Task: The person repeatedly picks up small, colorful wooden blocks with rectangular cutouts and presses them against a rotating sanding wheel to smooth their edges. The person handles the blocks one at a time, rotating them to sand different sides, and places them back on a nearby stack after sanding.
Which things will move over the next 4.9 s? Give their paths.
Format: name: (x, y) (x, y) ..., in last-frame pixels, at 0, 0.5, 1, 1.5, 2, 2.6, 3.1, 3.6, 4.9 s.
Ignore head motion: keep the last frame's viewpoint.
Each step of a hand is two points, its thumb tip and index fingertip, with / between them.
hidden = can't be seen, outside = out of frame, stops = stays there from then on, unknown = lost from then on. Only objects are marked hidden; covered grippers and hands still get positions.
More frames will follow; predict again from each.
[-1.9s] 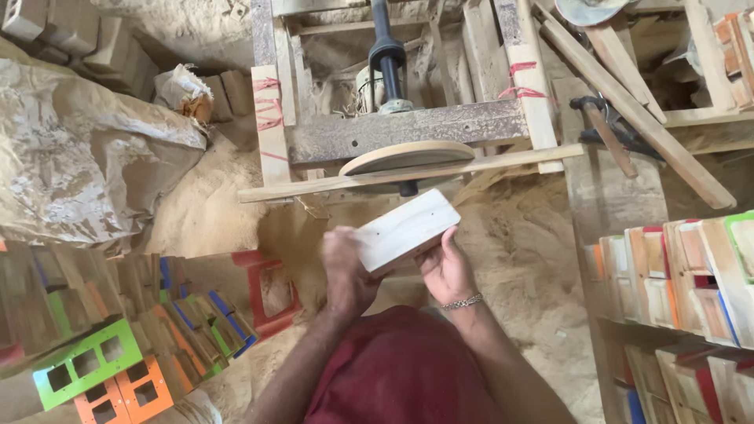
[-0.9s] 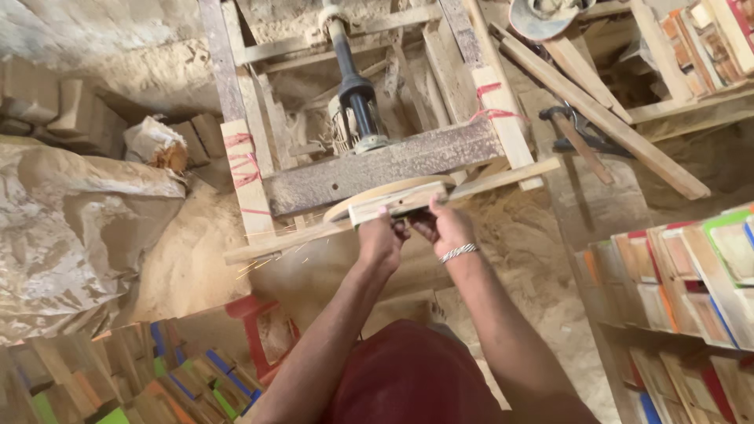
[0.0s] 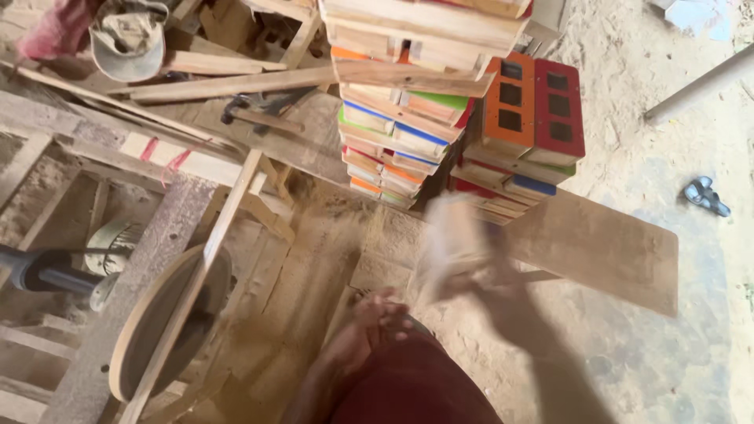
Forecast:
green-faced wooden block with three cutouts: (454, 244) (547, 83) hidden hidden hidden hidden hidden hidden hidden
green-faced wooden block with three cutouts: outside outside outside outside outside outside outside (181, 365) (202, 423)
left hand: (383, 302)/(394, 293) (323, 315)/(333, 316) (259, 418)/(279, 412) outside outside outside outside (200, 358)/(202, 368) (199, 417)/(222, 402)
right hand: (453, 268)/(460, 230) (500, 95)/(498, 80) (388, 197)/(395, 172) outside outside (280, 420)/(272, 415) (178, 392)/(209, 401) (196, 309)/(217, 325) (199, 395)/(210, 406)

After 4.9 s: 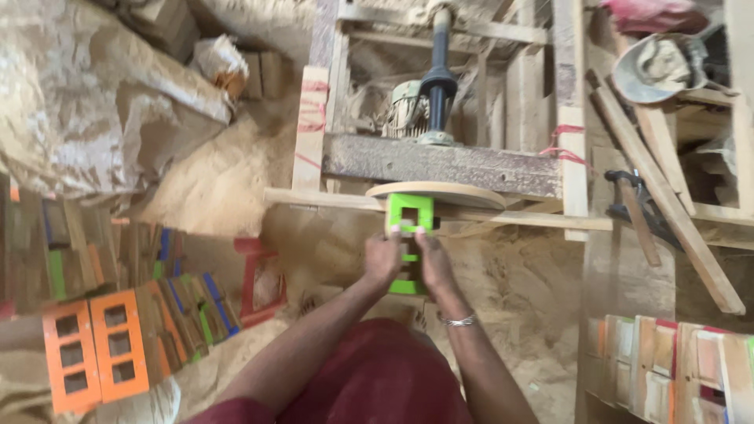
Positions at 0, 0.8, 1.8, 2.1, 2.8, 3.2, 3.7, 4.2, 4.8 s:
green-faced wooden block with three cutouts: (409, 243) (432, 289) (474, 226) (520, 269) (416, 247) (446, 241) (462, 285) (449, 231) (425, 281)
left hand: (396, 228)/(401, 240) (410, 283)/(410, 268) (460, 232)/(441, 226) (485, 266)/(482, 259) (406, 238)/(404, 248) (433, 234)/(434, 242) (446, 266)/(443, 254) (423, 223)/(435, 219) (423, 252)/(428, 236)
right hand: (423, 230)/(405, 235) (472, 272)/(458, 269) (516, 225)/(504, 242) (560, 271)/(546, 265) (434, 225)/(420, 241) (463, 218)/(447, 226) (466, 256)/(459, 252) (487, 231)/(467, 238) (460, 295)/(437, 291)

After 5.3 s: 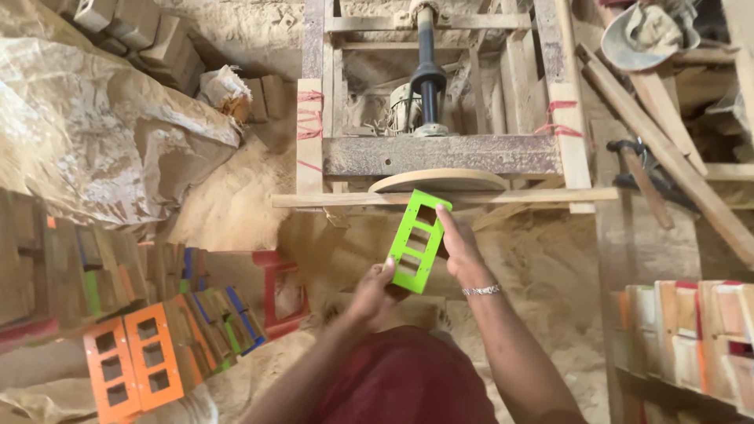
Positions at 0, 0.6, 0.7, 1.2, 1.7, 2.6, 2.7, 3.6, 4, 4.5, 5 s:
green-faced wooden block with three cutouts: (418, 240) (400, 220) (408, 233) (455, 214) (435, 241) (415, 241) (410, 235) outside outside outside outside
left hand: (389, 257)/(407, 262) (371, 215)/(381, 217) (377, 237)/(380, 227) (429, 211)/(438, 208) (420, 218)/(431, 228) (392, 251)/(405, 252) (384, 242)/(398, 251) outside outside outside (479, 372)/(471, 379)
right hand: (440, 208)/(431, 213) (442, 214)/(428, 216) (450, 236)/(438, 232) (488, 205)/(479, 212) (471, 252)/(448, 253) (437, 204)/(430, 222) (438, 205)/(429, 221) outside outside outside outside

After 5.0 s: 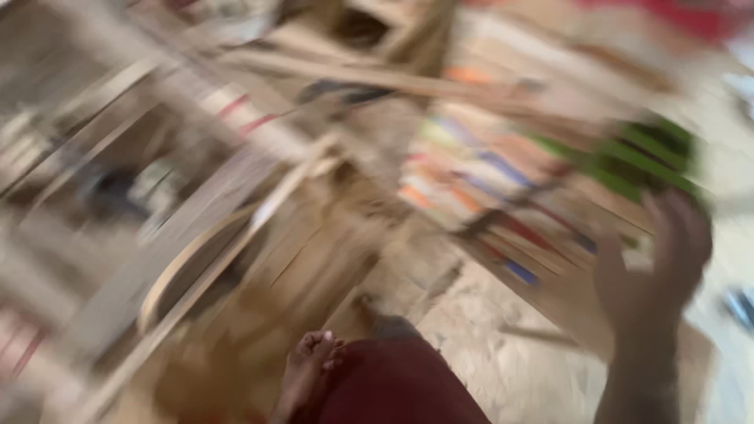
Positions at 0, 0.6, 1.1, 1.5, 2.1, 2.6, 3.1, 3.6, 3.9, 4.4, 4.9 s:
orange-faced wooden block with three cutouts: outside outside outside (262, 352) (232, 273) (285, 229) (336, 251) (283, 292) (301, 261) (338, 241) (242, 280)
left hand: (330, 325)/(334, 334) outside outside outside/(251, 417) (202, 297)/(207, 294) (260, 242)/(269, 245) (305, 302)/(257, 303) (236, 305)/(257, 299) (264, 268)/(278, 272) (290, 251)/(284, 238) (203, 316)/(197, 309)
right hand: (615, 235)/(646, 214) (284, 395)/(280, 364) outside (251, 395)/(248, 372) (226, 260)/(225, 283) (275, 205)/(272, 230) (318, 253)/(326, 241) (251, 289)/(253, 299) (269, 250)/(271, 267) (307, 230)/(306, 241) (242, 269)/(246, 294)

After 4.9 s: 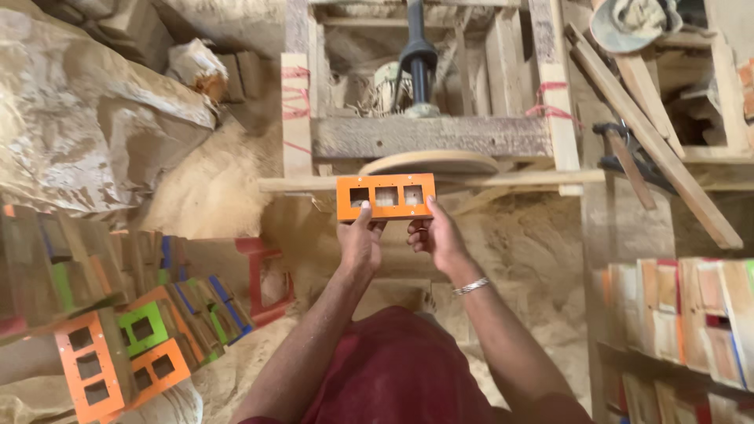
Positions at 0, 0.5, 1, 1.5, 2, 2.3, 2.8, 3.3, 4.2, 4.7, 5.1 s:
orange-faced wooden block with three cutouts: (385, 197) (424, 189) (497, 213) (415, 228) (440, 205) (473, 206) (433, 210) (420, 218) (406, 232) (413, 258) (446, 212)
left hand: (366, 204)/(361, 194) (409, 195)/(400, 189) (465, 228)/(429, 218) (405, 211)/(410, 218) (428, 190)/(430, 199) (465, 194)/(454, 205) (400, 202)/(405, 195) (399, 185)/(413, 193) (380, 238)/(399, 242) (376, 255)/(376, 242) (412, 207)/(427, 202)
right hand: (431, 195)/(412, 215) (468, 182)/(455, 202) (533, 204)/(519, 209) (427, 206)/(412, 215) (451, 185)/(438, 198) (484, 188)/(469, 198) (476, 207)/(458, 211) (456, 228)/(430, 235) (431, 197)/(424, 207) (455, 248)/(443, 248) (479, 202)/(469, 209)

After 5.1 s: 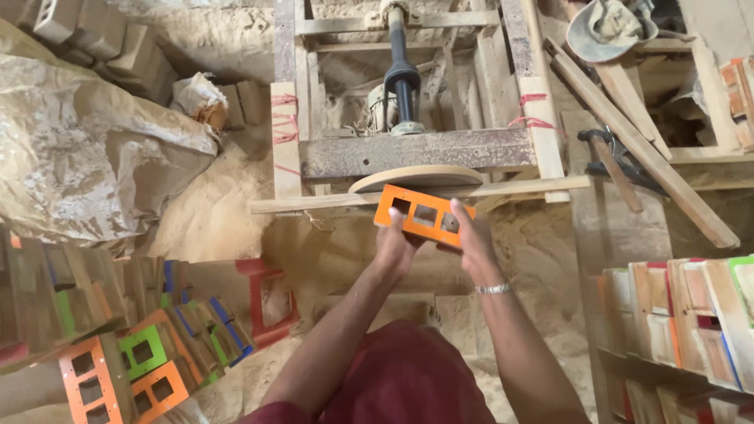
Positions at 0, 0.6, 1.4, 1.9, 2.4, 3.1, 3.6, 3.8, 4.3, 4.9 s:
orange-faced wooden block with three cutouts: (424, 216) (401, 273) (381, 237) (508, 292) outside outside hidden hidden hidden hidden
orange-faced wooden block with three cutouts: (91, 389) (91, 389) (91, 389) (91, 389) (91, 389) (91, 389) (91, 389) (91, 389) (147, 374) (404, 294)
left hand: (391, 213)/(406, 207) (408, 234)/(409, 230) (348, 236)/(361, 241) (469, 327)/(489, 318) outside (463, 332)/(470, 317) (316, 343)/(312, 334) (209, 390)/(200, 392) (149, 400)/(144, 423) (376, 337)/(382, 327)
right hand: (453, 204)/(446, 211) (430, 250)/(417, 260) (414, 207)/(406, 220) (555, 299)/(540, 280) outside outside (447, 327)/(449, 292) (414, 336)/(414, 309) (411, 323)/(410, 303) (424, 333)/(419, 303)

